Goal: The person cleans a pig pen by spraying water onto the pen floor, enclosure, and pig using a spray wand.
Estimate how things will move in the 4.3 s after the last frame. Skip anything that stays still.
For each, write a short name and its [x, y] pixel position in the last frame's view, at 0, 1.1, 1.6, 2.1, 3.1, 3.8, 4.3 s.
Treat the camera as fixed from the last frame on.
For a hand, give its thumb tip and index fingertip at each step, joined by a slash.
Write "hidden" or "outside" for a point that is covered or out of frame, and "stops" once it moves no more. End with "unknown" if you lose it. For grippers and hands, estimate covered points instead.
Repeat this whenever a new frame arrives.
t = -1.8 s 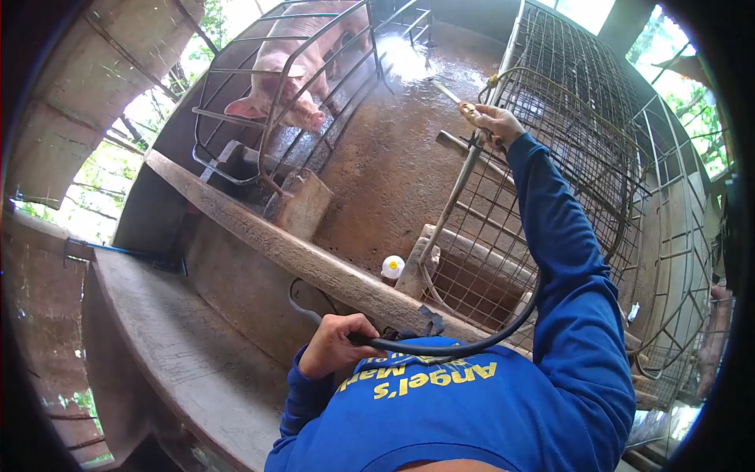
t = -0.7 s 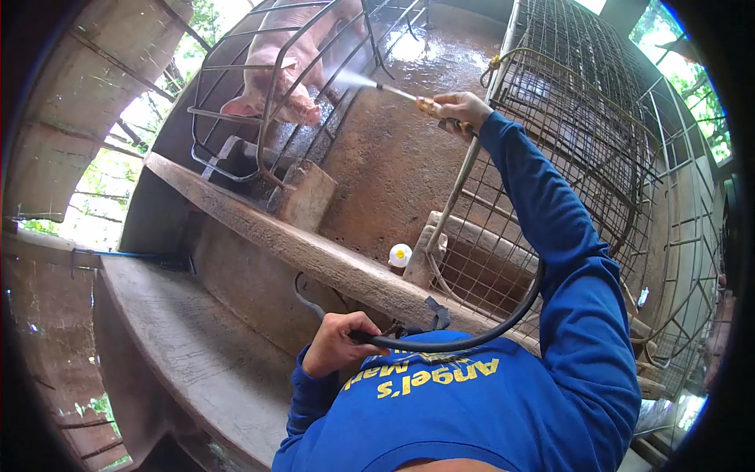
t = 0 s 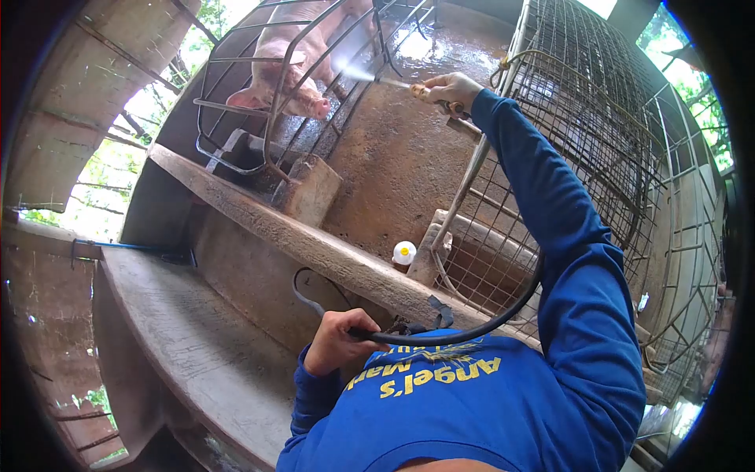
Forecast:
brass spray wand: [419, 91] [488, 73] [499, 65] [513, 80] [509, 73] [501, 71] [531, 65]
black rubber hose: [475, 333] [512, 304] [518, 265] [487, 243] [488, 248] [487, 259] [507, 269]
left hand: [387, 347]/[373, 333] [453, 319]/[441, 304] [459, 261]/[451, 243] [398, 215]/[365, 208] [417, 209]/[377, 199] [401, 224]/[361, 215] [421, 266]/[384, 247]
right hand: [425, 91]/[420, 87] [496, 71]/[491, 65] [506, 66]/[503, 66] [513, 79]/[510, 82] [517, 82]/[509, 73] [512, 78]/[503, 70] [536, 75]/[528, 67]

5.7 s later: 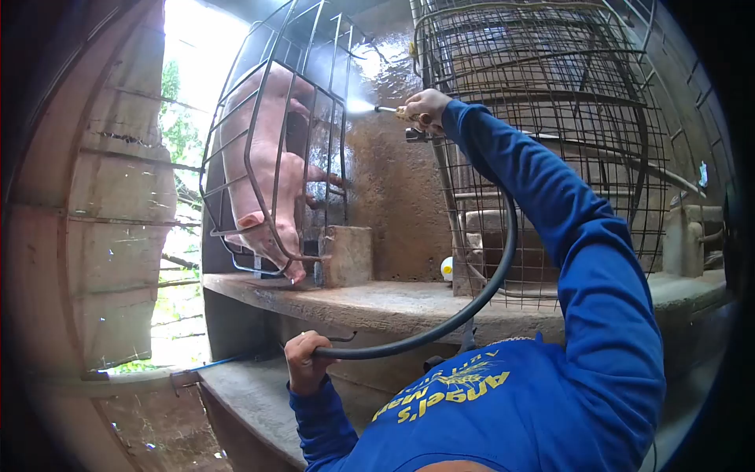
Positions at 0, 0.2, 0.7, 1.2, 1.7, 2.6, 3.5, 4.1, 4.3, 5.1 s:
brass spray wand: [405, 113] [401, 92] [355, 122] [350, 119] [348, 111] [335, 103] [346, 85] [355, 88] [358, 92] [374, 80]
black rubber hose: [452, 323] [434, 313] [415, 307] [414, 293] [420, 282] [409, 268] [406, 258] [411, 253] stops
left hand: [348, 359]/[326, 349] [341, 358]/[322, 351] [342, 356]/[325, 355] [348, 337]/[332, 337] [350, 330]/[334, 329] [344, 319]/[330, 317] [337, 300]/[323, 299] [345, 295]/[331, 295] stops
right hand: [401, 109]/[400, 108] [394, 103]/[394, 102] [356, 132]/[356, 125] [351, 126]/[351, 123] [347, 117]/[348, 117] [335, 108]/[341, 108] [340, 93]/[346, 90] [353, 93]/[358, 94] [355, 97]/[357, 93] [367, 92]/[376, 86]

